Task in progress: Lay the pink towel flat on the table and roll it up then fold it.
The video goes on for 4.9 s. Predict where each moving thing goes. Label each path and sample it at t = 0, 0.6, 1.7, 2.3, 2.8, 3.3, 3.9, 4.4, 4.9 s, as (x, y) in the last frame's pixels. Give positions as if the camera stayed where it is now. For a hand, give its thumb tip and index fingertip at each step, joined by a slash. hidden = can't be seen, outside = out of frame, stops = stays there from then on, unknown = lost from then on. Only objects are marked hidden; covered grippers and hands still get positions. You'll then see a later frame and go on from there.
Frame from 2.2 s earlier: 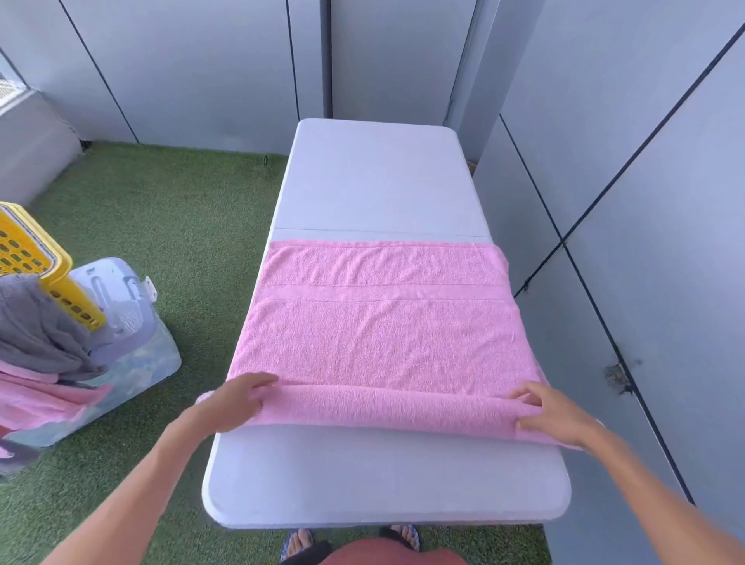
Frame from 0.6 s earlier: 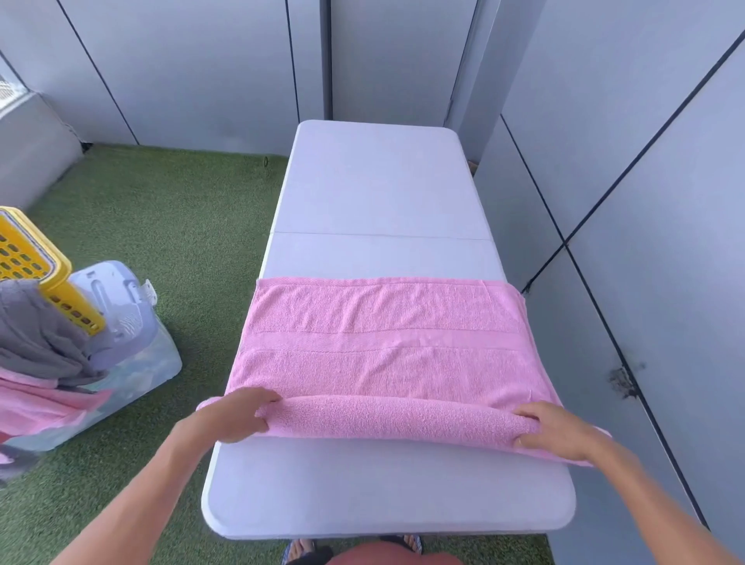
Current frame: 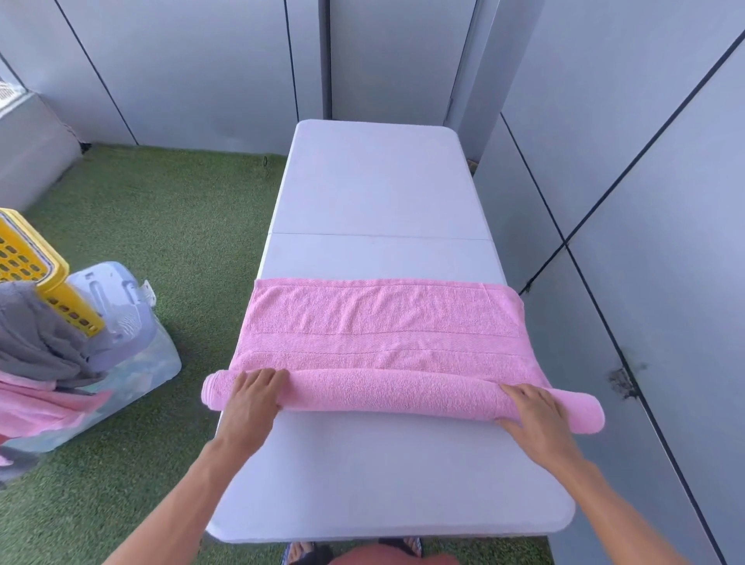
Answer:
pink towel: (390, 361) (392, 372) (392, 381) (390, 399) (391, 417) (391, 409) (391, 349) (402, 375) (379, 364)
left hand: (272, 416)/(279, 381) (275, 394)/(278, 379) (280, 435)/(280, 391) (287, 447)/(281, 396) (270, 407)/(281, 382) (282, 424)/(289, 387) (317, 407)/(303, 401) (394, 400)/(385, 401) (347, 382)/(356, 395)
right hand: (499, 422)/(503, 389) (498, 414)/(499, 384) (498, 420)/(495, 384) (488, 452)/(489, 401) (495, 420)/(493, 391) (491, 433)/(488, 399) (459, 397)/(479, 399) (405, 415)/(440, 377) (370, 416)/(415, 366)

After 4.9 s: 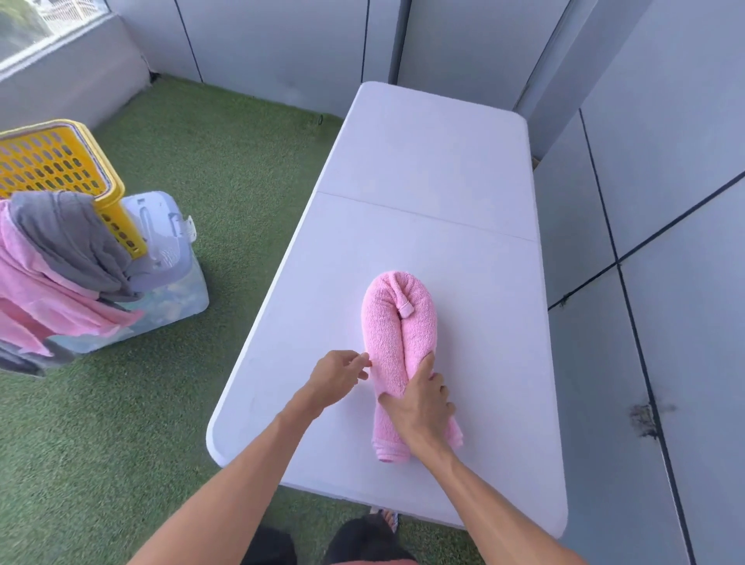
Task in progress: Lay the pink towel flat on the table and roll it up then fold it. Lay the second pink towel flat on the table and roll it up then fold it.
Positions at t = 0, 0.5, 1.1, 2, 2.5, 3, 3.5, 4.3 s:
pink towel: (400, 344) (123, 290) (16, 165) (63, 221) (48, 215) stops
pink towel: (41, 291) (41, 291) (41, 291) (41, 291) (47, 278) outside outside (95, 66)
left hand: (366, 354)/(372, 368) (57, 310)/(58, 299) outside outside outside outside outside outside
right hand: (381, 392)/(436, 354) (87, 318)/(153, 274) outside/(25, 134) (69, 222)/(63, 211) (15, 218)/(27, 222) outside outside outside

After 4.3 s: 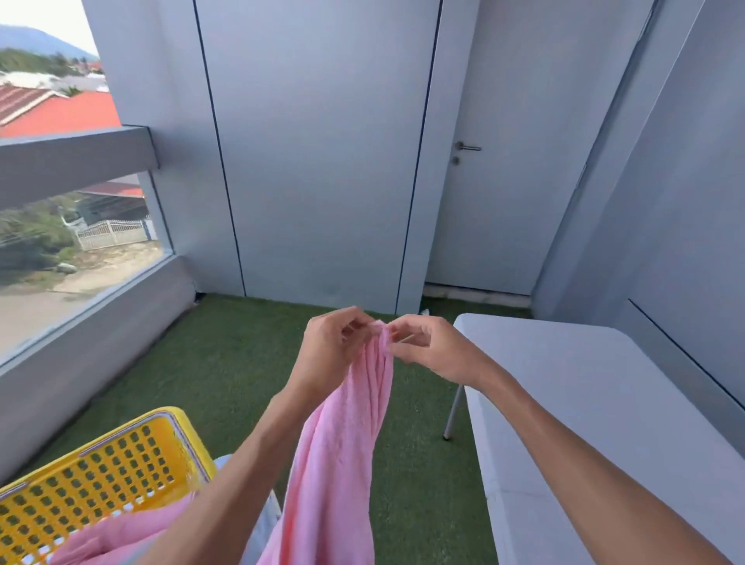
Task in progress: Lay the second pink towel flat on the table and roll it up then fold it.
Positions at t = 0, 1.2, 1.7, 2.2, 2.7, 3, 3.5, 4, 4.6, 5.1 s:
pink towel: (338, 466) (421, 242) (413, 224) (410, 235) (389, 241) (385, 246) (379, 252) (399, 253) (393, 256) (400, 242)
left hand: (373, 331)/(376, 331) (413, 231)/(417, 230) (430, 179)/(434, 179) (411, 226)/(413, 228) (417, 198)/(419, 202) (408, 199)/(409, 205) (405, 200)/(404, 207) (386, 212)/(386, 217) (389, 238)/(394, 229) (408, 203)/(413, 203)
right hand: (385, 345)/(381, 338) (475, 169)/(474, 170) (439, 193)/(437, 197) (438, 179)/(434, 183) (426, 202)/(425, 205) (412, 210)/(410, 212) (410, 210)/(409, 213) (440, 212)/(438, 210) (421, 206)/(420, 209) (435, 218)/(434, 218)

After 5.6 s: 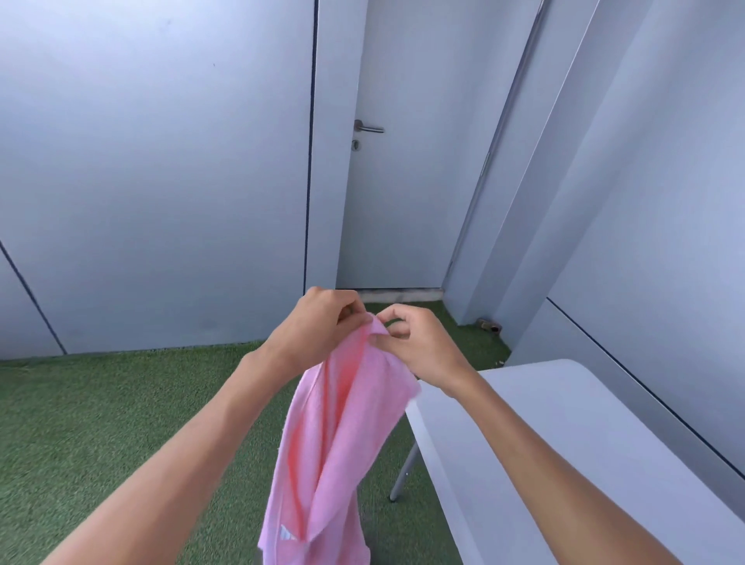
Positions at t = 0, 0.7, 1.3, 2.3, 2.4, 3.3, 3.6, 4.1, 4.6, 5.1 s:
pink towel: (335, 443) (350, 452) (350, 445) (337, 466) (331, 473) (342, 461) (353, 455) (438, 318) (463, 372) (496, 379)
left hand: (370, 315)/(362, 323) (310, 394)/(288, 413) (311, 378)/(291, 396) (294, 379)/(267, 398) (310, 380)/(280, 398) (348, 382)/(348, 388) (345, 392)/(342, 380) (414, 287)/(408, 281) (418, 393)/(425, 387) (428, 416)/(435, 411)
right hand: (367, 338)/(370, 331) (398, 329)/(402, 332) (410, 346)/(415, 343) (386, 373)/(390, 366) (377, 387)/(366, 363) (388, 396)/(389, 402) (406, 377)/(409, 380) (520, 258)/(515, 262) (586, 368)/(586, 373) (608, 382)/(604, 384)

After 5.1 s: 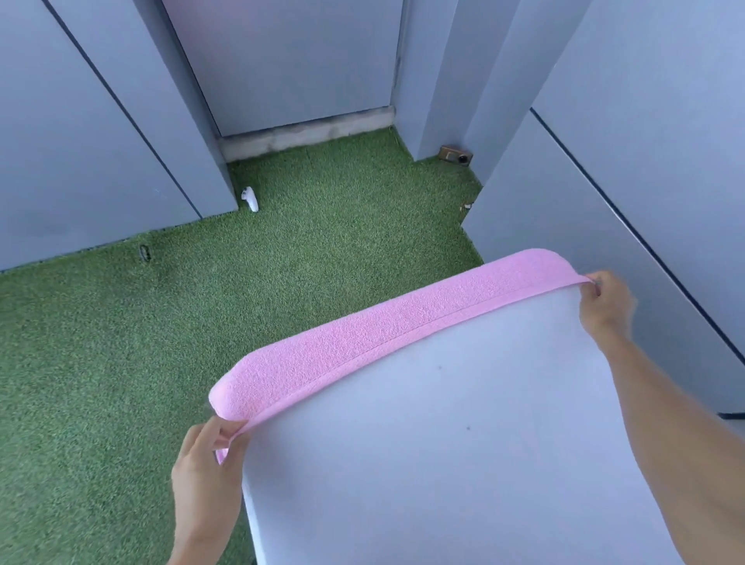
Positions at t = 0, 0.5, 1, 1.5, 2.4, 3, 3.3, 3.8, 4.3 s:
pink towel: (390, 324) (435, 386) outside outside hidden outside outside outside outside
left hand: (245, 437)/(247, 438) outside outside outside unknown
right hand: (593, 285)/(585, 287) (665, 388)/(655, 383) outside outside outside outside outside outside outside

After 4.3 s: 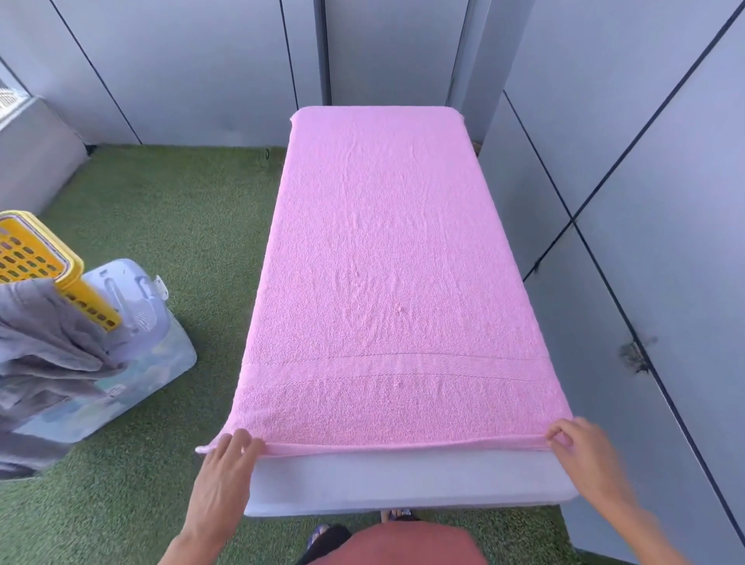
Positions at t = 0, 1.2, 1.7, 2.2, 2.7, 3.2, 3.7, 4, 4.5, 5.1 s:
left hand: (234, 492)/(257, 463) (230, 483)/(247, 462) (232, 477)/(243, 450) (228, 474)/(236, 467) (230, 452)/(240, 444) (240, 448)/(249, 432) (247, 439)/(247, 423) (236, 458)/(250, 443) (238, 440)/(252, 429) (241, 469)/(255, 444)
right hand: (553, 452)/(549, 448) (563, 446)/(554, 448) (567, 456)/(562, 440) (578, 450)/(574, 452) (570, 436)/(566, 434) (565, 446)/(555, 431) (571, 443)/(567, 435) (570, 447)/(561, 445) (575, 443)/(561, 432) (563, 459)/(557, 439)

